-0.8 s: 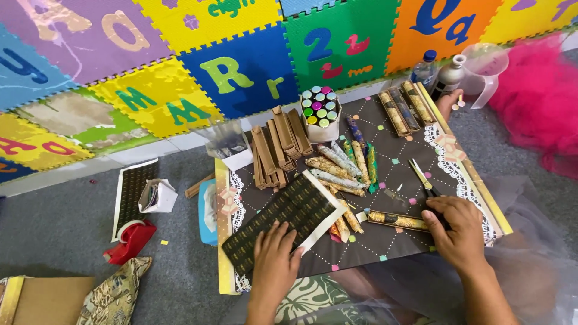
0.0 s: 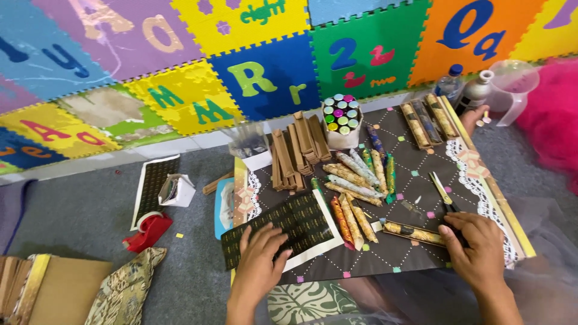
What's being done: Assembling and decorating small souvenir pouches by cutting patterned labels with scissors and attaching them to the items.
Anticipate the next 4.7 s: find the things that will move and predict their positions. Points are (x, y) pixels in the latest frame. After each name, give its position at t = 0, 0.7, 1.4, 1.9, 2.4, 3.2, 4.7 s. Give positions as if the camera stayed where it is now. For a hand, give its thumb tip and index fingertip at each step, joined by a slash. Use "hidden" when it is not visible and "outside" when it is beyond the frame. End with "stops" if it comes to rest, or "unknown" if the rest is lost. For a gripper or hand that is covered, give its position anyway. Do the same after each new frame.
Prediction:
clear plastic sleeve: hidden hidden (226, 128) (236, 144) (293, 186) (401, 231) (405, 231)
gold patterned cone in cardboard tray: (415, 234) (415, 234) (415, 234) (415, 234) (415, 234) (427, 238) (415, 234)
left hand: (290, 252)/(287, 236) (222, 126)/(210, 106) (207, 109)/(208, 109) (197, 150)/(193, 146) (265, 176)/(267, 170) (389, 222)/(388, 220) (391, 237)/(396, 210)
right hand: (442, 229)/(444, 220) (442, 226)/(445, 217) (437, 225)/(441, 220) (437, 226)/(440, 220) (440, 226)/(442, 217) (444, 262)/(454, 243) (441, 246)/(439, 231)

